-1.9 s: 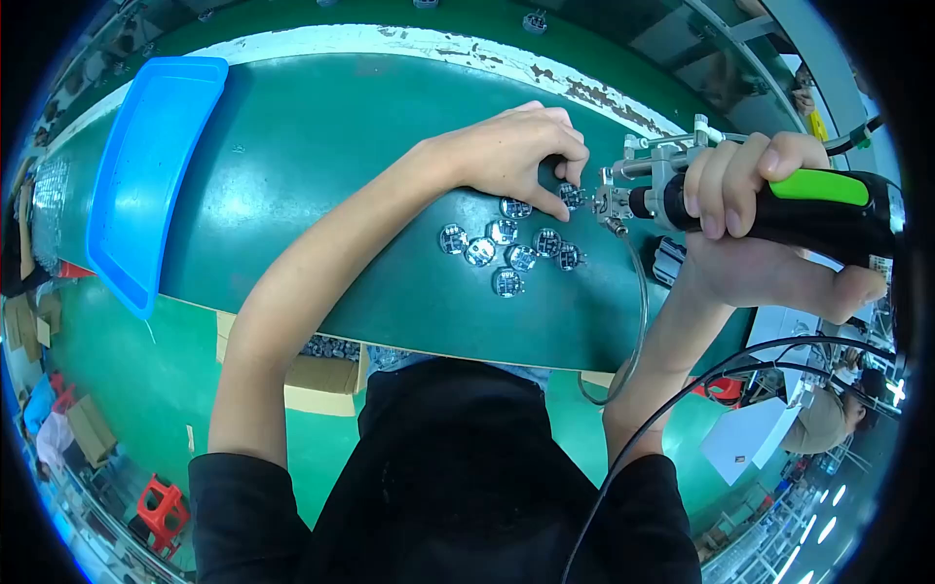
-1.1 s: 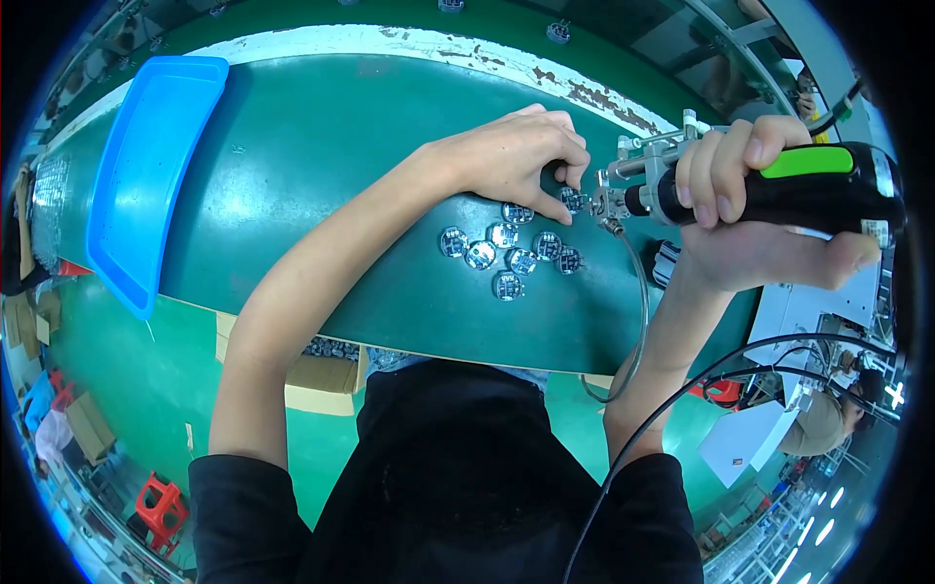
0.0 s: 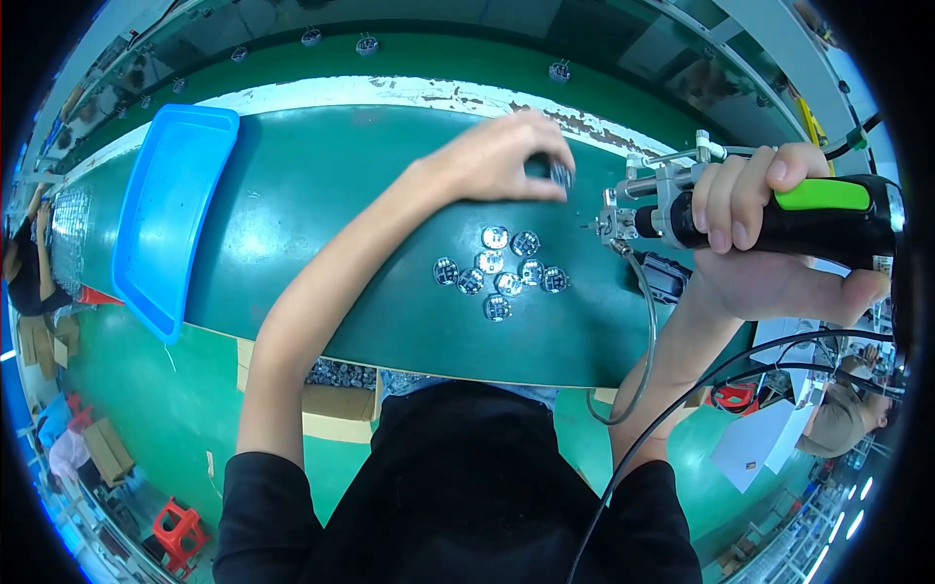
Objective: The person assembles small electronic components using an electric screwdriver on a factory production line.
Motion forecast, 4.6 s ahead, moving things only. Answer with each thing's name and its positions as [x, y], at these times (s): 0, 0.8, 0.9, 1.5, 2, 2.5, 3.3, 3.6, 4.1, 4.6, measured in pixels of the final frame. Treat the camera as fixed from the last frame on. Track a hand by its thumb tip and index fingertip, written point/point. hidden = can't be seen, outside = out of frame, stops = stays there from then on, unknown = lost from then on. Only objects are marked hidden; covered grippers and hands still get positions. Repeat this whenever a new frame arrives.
black and green electric screwdriver: [774, 219] [724, 197] [724, 196] [708, 181] [749, 237] [732, 228] [764, 232] [766, 231] [751, 227] [740, 219]
round metal component: [560, 175] [562, 225] [561, 225] [563, 226] [558, 223] [556, 226] [550, 222] stops
left hand: [559, 194]/[562, 168] [559, 248]/[552, 212] [560, 249]/[554, 214] [550, 243]/[564, 220] [554, 240]/[570, 220] [557, 242]/[572, 221] [560, 241]/[564, 213] stops
right hand: [877, 337]/[782, 173] [854, 314]/[718, 160] [855, 313]/[715, 159] [850, 282]/[691, 136] [856, 362]/[761, 196] [845, 354]/[737, 191] [864, 353]/[775, 203] [865, 356]/[777, 200] [856, 354]/[765, 192] [854, 342]/[752, 182]

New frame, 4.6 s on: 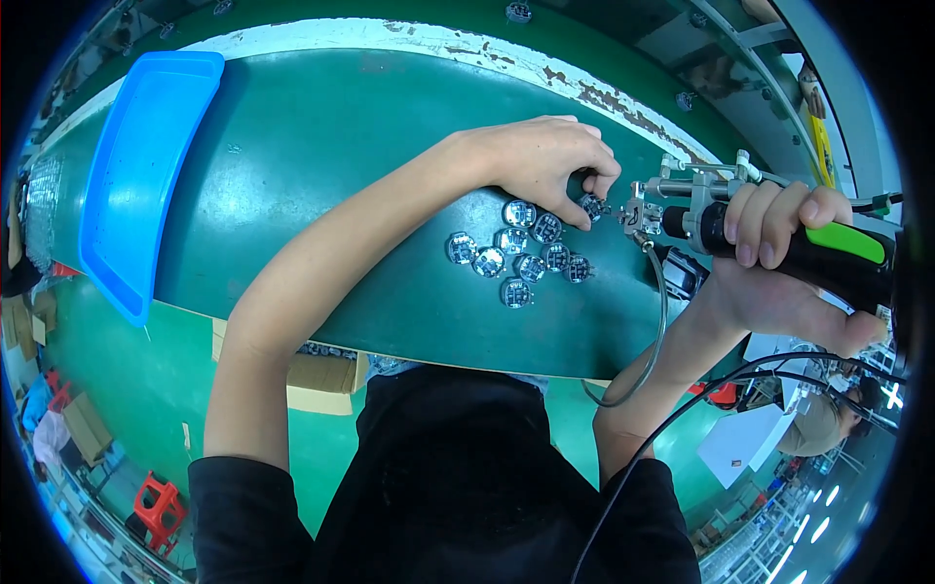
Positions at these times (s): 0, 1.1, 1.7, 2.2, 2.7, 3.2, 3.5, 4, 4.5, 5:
black and green electric screwdriver: [789, 241] [831, 323] [816, 312] [808, 306] [827, 297] [833, 259] [839, 221] [813, 204] [777, 172] [760, 150]
round metal component: [593, 206] [607, 244] stops
round metal component: hidden hidden hidden hidden hidden hidden outside [589, 186] stops
left hand: [580, 223]/[588, 194] [584, 219]/[607, 190] [580, 240]/[579, 229] [175, 148]/[166, 152] [584, 267]/[595, 185] [543, 51]/[517, 16] [552, 24]/outside [573, 212]/[598, 172] [571, 218]/[577, 176] [563, 205]/[570, 176]
right hand: [866, 378]/[811, 212] [868, 440]/[863, 310] [872, 408]/[849, 287] [870, 365]/[825, 263] [881, 367]/[824, 248] unknown

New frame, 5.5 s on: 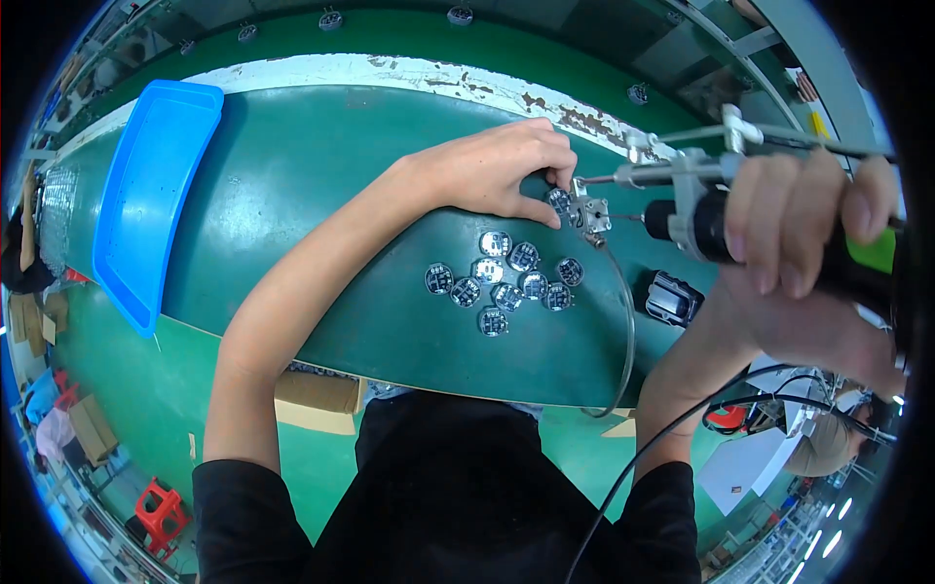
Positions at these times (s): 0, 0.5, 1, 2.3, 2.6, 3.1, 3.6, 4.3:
black and green electric screwdriver: [804, 241] [750, 181] [730, 168] [805, 222] [805, 196] [788, 187] [736, 157] [709, 137]
round metal component: [560, 203] [556, 200] [553, 199] [526, 223] stops
round metal component: hidden hidden hidden hidden [527, 33] [566, 197] stops
round metal component: [495, 244] [495, 244] [495, 244] [476, 246] [455, 256] stops
left hand: [549, 221]/[549, 185] [550, 221]/[546, 185] [550, 220]/[544, 183] [511, 215]/[525, 179] [544, 43]/[514, 19] [555, 210]/[567, 180] [550, 222]/[550, 185] [550, 219]/[561, 186]
right hand: [894, 302]/[752, 107] [879, 318]/[768, 137] [873, 263]/[742, 93] [877, 253]/[862, 221] [872, 220]/[855, 184] [871, 221]/[836, 151] [840, 168]/[752, 62] [834, 156]/[710, 22]

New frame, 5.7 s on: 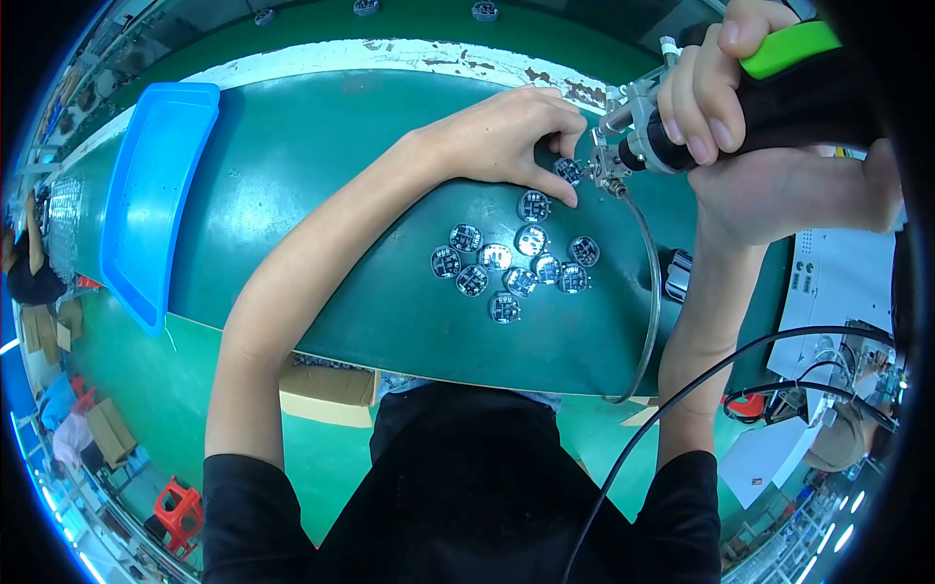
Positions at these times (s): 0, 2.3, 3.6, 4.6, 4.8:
black and green electric screwdriver: [742, 109] hidden [738, 118] [714, 73] [776, 142]
round metal component: [567, 172] [515, 204] stops
left hand: [566, 200]/[551, 150] [558, 201]/[559, 170] [559, 206]/[543, 167] [561, 205]/[543, 164] [557, 207]/[555, 168]

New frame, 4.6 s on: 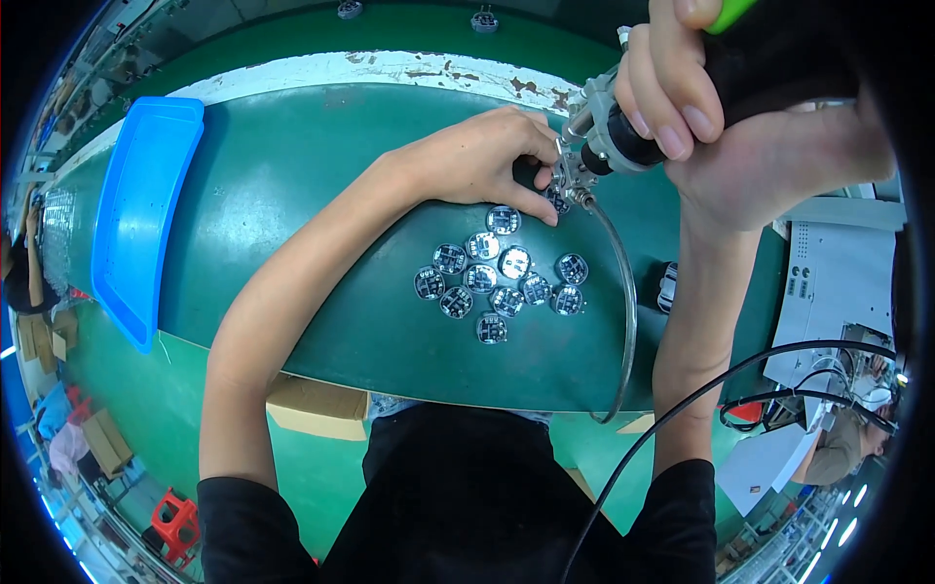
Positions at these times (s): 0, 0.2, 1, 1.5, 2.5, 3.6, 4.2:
black and green electric screwdriver: [709, 80] [776, 154] [747, 107] [723, 101] [833, 188] [787, 144] [725, 105]
round metal component: [558, 200] [555, 194] [545, 187] [546, 185] [533, 197] [506, 218] [506, 218]
left hand: [549, 219]/[530, 177] [545, 221]/[543, 181] [548, 215]/[529, 166] [550, 214]/[533, 166] [534, 220]/[523, 175] [549, 215]/[553, 168] [550, 211]/[562, 162]

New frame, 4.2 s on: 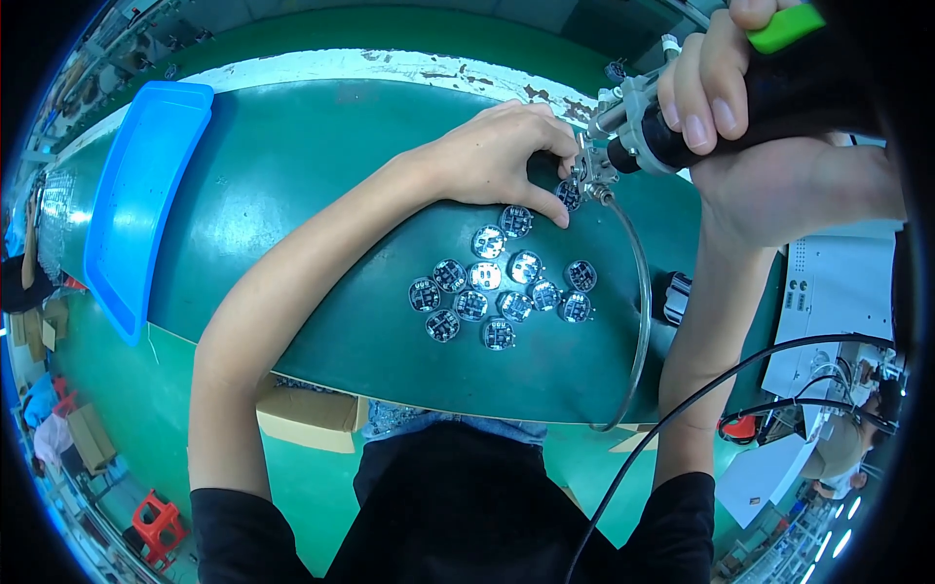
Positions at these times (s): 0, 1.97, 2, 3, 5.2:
black and green electric screwdriver: [745, 102] [690, 108] [685, 107] hidden [769, 554]
round metal component: [568, 194] [553, 186] [552, 186] [532, 180] hidden
bunch of round metal components: [501, 286] [501, 286] [501, 286] [501, 286] [360, 267]
left hand: [557, 220]/[570, 171] [554, 211]/[539, 163] unknown

